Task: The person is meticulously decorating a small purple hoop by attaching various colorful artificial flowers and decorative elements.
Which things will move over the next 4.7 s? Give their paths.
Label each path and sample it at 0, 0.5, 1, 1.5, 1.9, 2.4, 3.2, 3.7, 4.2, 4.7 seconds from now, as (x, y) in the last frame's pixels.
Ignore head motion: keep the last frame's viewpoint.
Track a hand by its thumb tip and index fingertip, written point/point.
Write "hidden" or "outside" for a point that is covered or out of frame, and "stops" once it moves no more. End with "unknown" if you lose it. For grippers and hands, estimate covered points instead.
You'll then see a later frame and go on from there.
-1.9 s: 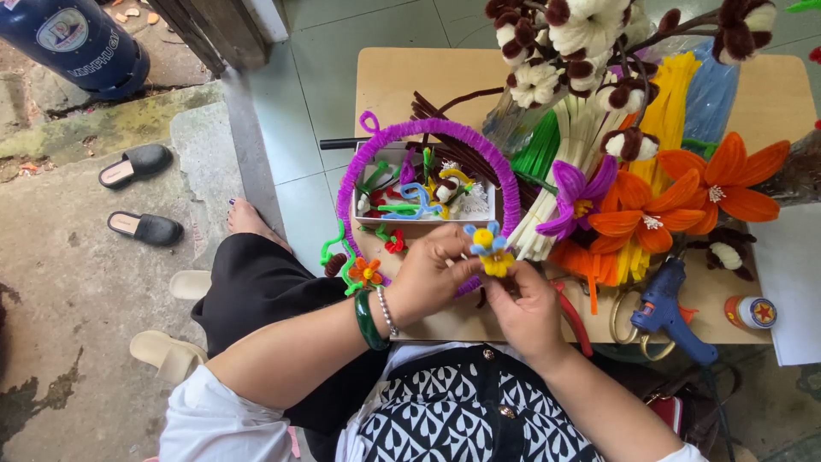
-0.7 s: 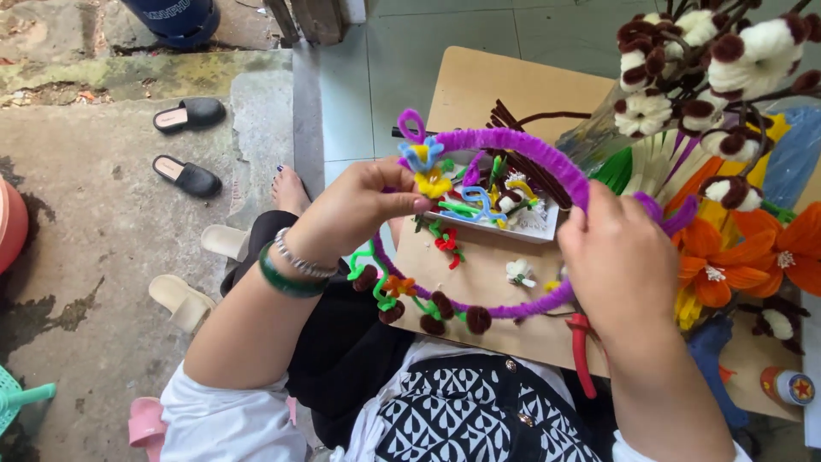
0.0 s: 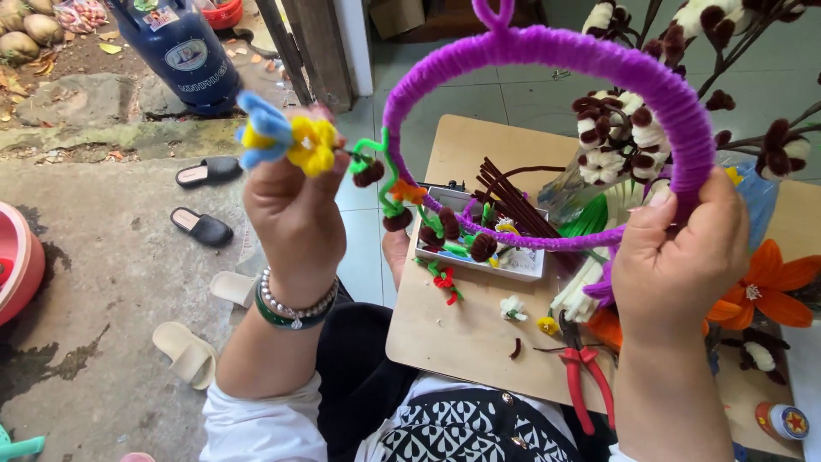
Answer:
purple pipe-cleaner hoop: (545, 139) (544, 197) (527, 218) (503, 230) (496, 239) (493, 239) (464, 254) (450, 244) (446, 236) (446, 234)
small blue flower with yellow center: (263, 131) (465, 214) (501, 264) (553, 333) (545, 344) (544, 321) (538, 312) (539, 298) (528, 280) (530, 275)
small yellow flower: (312, 144) (483, 249) (509, 288) (536, 342) (529, 343) (520, 344) (520, 344) (520, 344) (517, 337) (545, 300)
left hand: (340, 163)/(317, 134) (474, 254)/(488, 243) (481, 278)/(506, 275) (522, 332)/(524, 327) (526, 352)/(525, 342) (522, 335)/(522, 325) (526, 322)/(529, 313) (528, 302)/(535, 288) (522, 289)/(524, 275) (520, 285)/(523, 272)
right hand: (677, 187)/(685, 175) (655, 228)/(652, 215) (623, 247)/(623, 235) (575, 250)/(565, 232) (563, 255)/(555, 238) (563, 248)/(550, 233) (523, 244)/(516, 221) (599, 264)/(600, 244) (518, 351)/(522, 343) (551, 316)/(551, 311)

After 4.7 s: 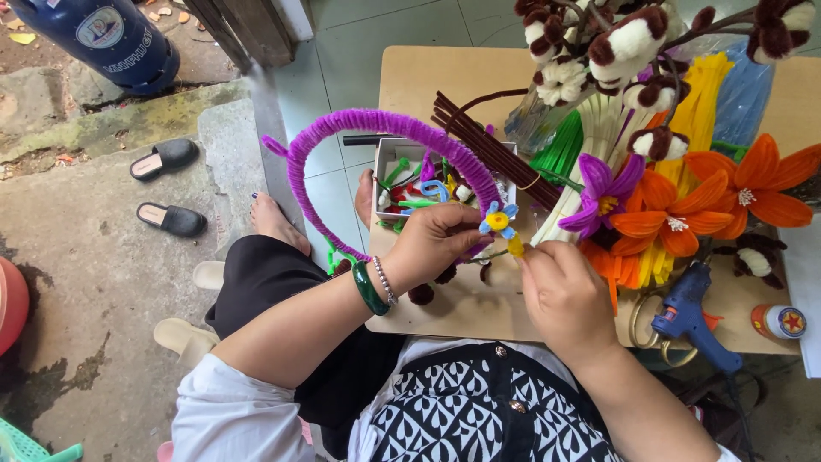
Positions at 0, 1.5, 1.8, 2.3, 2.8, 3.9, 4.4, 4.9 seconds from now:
purple pipe-cleaner hoop: (395, 193) (390, 194) (406, 180) (394, 175) (372, 173) (368, 177) (377, 164) (373, 164)
small blue flower with yellow center: (498, 221) (489, 222) (486, 210) (474, 198) (456, 170) (459, 174) (460, 173) (474, 187)
small yellow flower: (516, 245) (493, 244) (501, 232) (491, 221) (475, 188) (477, 189) (479, 192) (480, 208)
small white flower: (486, 256) (486, 256) (486, 256) (486, 245) (487, 236) (465, 216) (464, 217) (460, 225)
left hand: (488, 233)/(490, 218) (486, 236)/(486, 215) (488, 235)/(490, 216) (481, 227)/(483, 205) (469, 200)/(462, 188) (464, 200)/(461, 180) (465, 203)/(464, 180) (465, 210)/(464, 186)
right hand: (526, 260)/(526, 255) (496, 243)/(497, 234) (513, 242)/(513, 238) (481, 249)/(477, 248) (492, 264)/(493, 258) (457, 222)/(471, 215) (446, 214)/(472, 201) (448, 219)/(470, 203)

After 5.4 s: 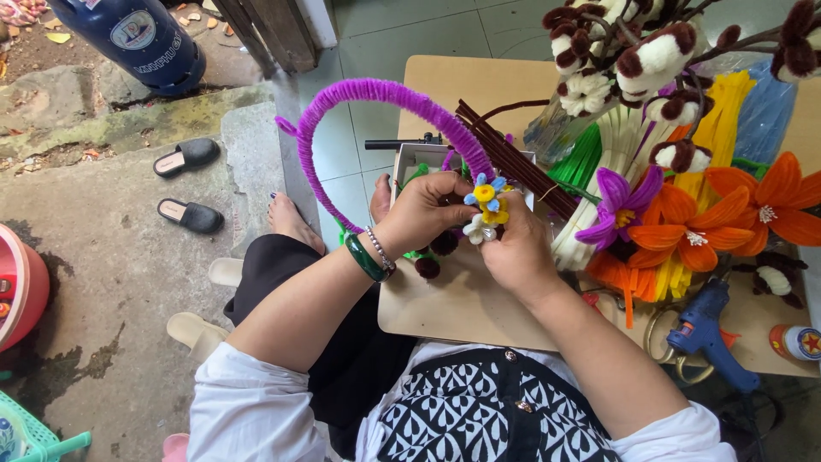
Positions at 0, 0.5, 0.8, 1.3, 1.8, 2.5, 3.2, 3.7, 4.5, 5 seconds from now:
purple pipe-cleaner hoop: (398, 167) (413, 155) (431, 158) (449, 188) (444, 183) (437, 194) stops
small blue flower with yellow center: (485, 194) (496, 179) (507, 172) (526, 187) (528, 187) (515, 184) stops
small yellow flower: (495, 213) (502, 202) (512, 197) (534, 211) (531, 211) (521, 207) stops
small white flower: (478, 230) (484, 223) (494, 220) (519, 232) (540, 252) (520, 284) stops
left hand: (482, 214)/(479, 195) (479, 209)/(481, 192) (486, 208)/(491, 198) (508, 224)/(513, 214) (508, 224)/(509, 214) (504, 216)/(502, 212) (379, 159)/(361, 145) (377, 161)/(358, 144) (379, 145)/(346, 126) (374, 138)/(346, 115)
right hand: (471, 226)/(493, 208) (470, 222)/(484, 197) (473, 230)/(486, 197) (493, 251)/(513, 216) (520, 261)/(527, 236) (545, 258)/(541, 241) (613, 318)/(611, 253) (603, 345)/(590, 293) (544, 315)/(531, 283) (549, 239)/(534, 221)

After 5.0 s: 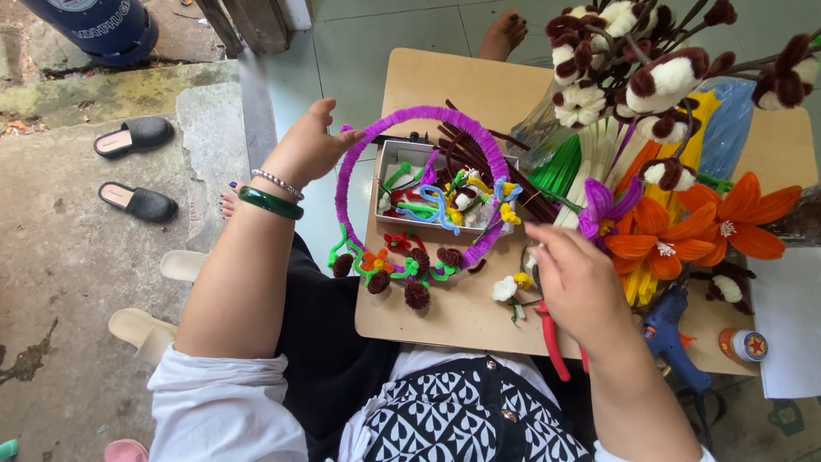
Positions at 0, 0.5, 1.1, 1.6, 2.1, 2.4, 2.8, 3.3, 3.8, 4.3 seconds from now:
small white flower: (505, 289) (501, 293) (506, 296) (485, 265) hidden hidden hidden hidden hidden hidden
yellow flower with green center: hidden hidden hidden hidden (448, 187) (449, 192) (446, 201) (489, 174) (423, 156) (419, 171)
left hand: (362, 135)/(331, 108) (367, 142)/(332, 114) (408, 146)/(394, 105) (354, 130)/(333, 114) (426, 190)/(433, 186) (419, 202)/(435, 208) (411, 189)/(432, 195) (444, 190)/(456, 172) (412, 175)/(412, 169) (408, 157)/(412, 152)
right hand: (540, 249)/(525, 230) (517, 296)/(503, 282) (509, 304)/(499, 282) (503, 296)/(488, 264) (462, 211)/(455, 214) (460, 211)/(463, 211) (461, 200)/(454, 192) (501, 172)/(498, 164) (468, 200)/(457, 182) (462, 173)/(450, 150)

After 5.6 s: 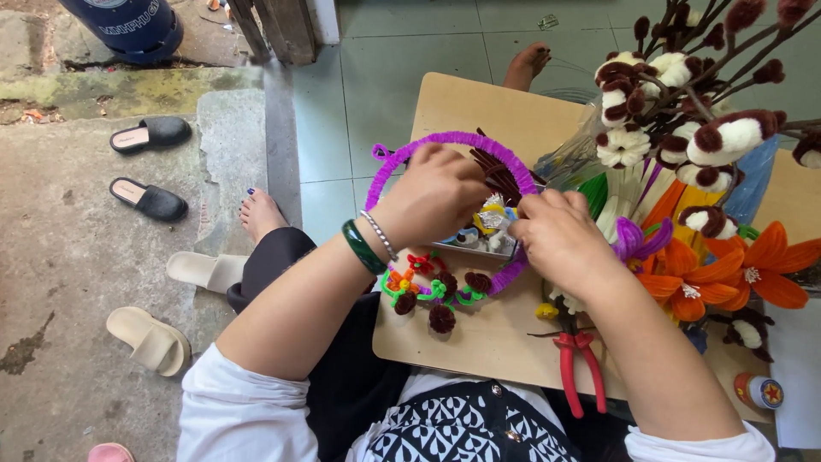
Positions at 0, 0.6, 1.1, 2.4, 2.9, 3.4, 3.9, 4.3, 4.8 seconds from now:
white daisy with yellow center: hidden hidden hidden (546, 273) (542, 284) (524, 260) (534, 264) (544, 280) (517, 299)
left hand: (473, 207)/(480, 201) (492, 228)/(488, 231) (505, 223)/(507, 220) (538, 282)/(537, 266) (528, 287)/(530, 278) (516, 239)/(517, 238) (512, 259)/(515, 253) (414, 146)/(395, 122) (399, 156)/(384, 127)
right hand: (509, 226)/(518, 231) (553, 243)/(543, 232) (567, 240)/(551, 228) (518, 278)/(521, 271) (510, 300)/(514, 300) (504, 288)/(510, 289) (502, 285)/(509, 288) (504, 292)/(516, 290) (514, 329)/(514, 330)

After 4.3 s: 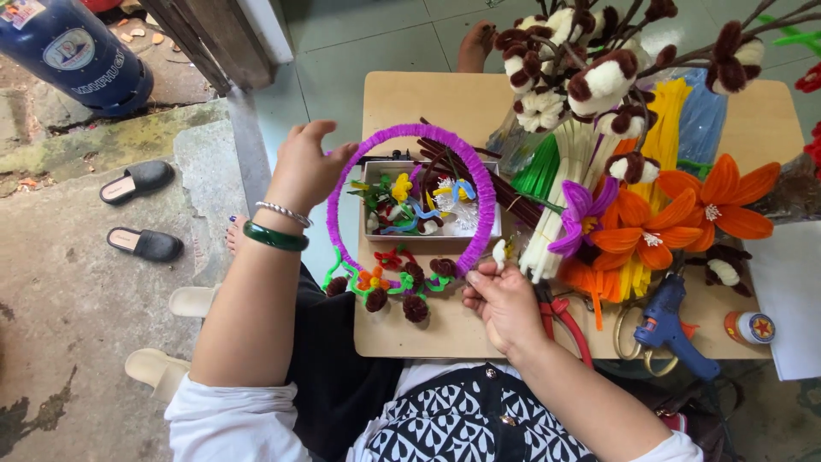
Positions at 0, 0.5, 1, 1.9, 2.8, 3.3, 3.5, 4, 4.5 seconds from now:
purple pipe-cleaner hoop: (410, 207) (408, 199) (411, 224) (469, 215) (480, 225) stops
small blue flower with yellow center: (462, 191) (462, 191) (462, 191) (462, 191) (492, 222) (509, 240) (544, 278) (556, 268) (553, 280)
white daisy with yellow center: (499, 253) (477, 276) (477, 276) (477, 276) (477, 276) (477, 276) (477, 276) hidden hidden
left hand: (353, 146)/(333, 126) (342, 157)/(326, 132) (330, 174)/(349, 164) (344, 196)/(366, 157) (417, 186)/(410, 164) (405, 188)/(380, 135) (516, 295)/(534, 250) (550, 285)/(556, 236) (542, 286)/(565, 245)
right hand: (471, 272)/(484, 267) (487, 306)/(488, 307) (518, 313)/(511, 300) (556, 290)/(547, 275) (467, 189)/(466, 194) (528, 245)/(521, 231) (556, 282)/(552, 272) (581, 285)/(575, 256) (565, 298)/(553, 289)

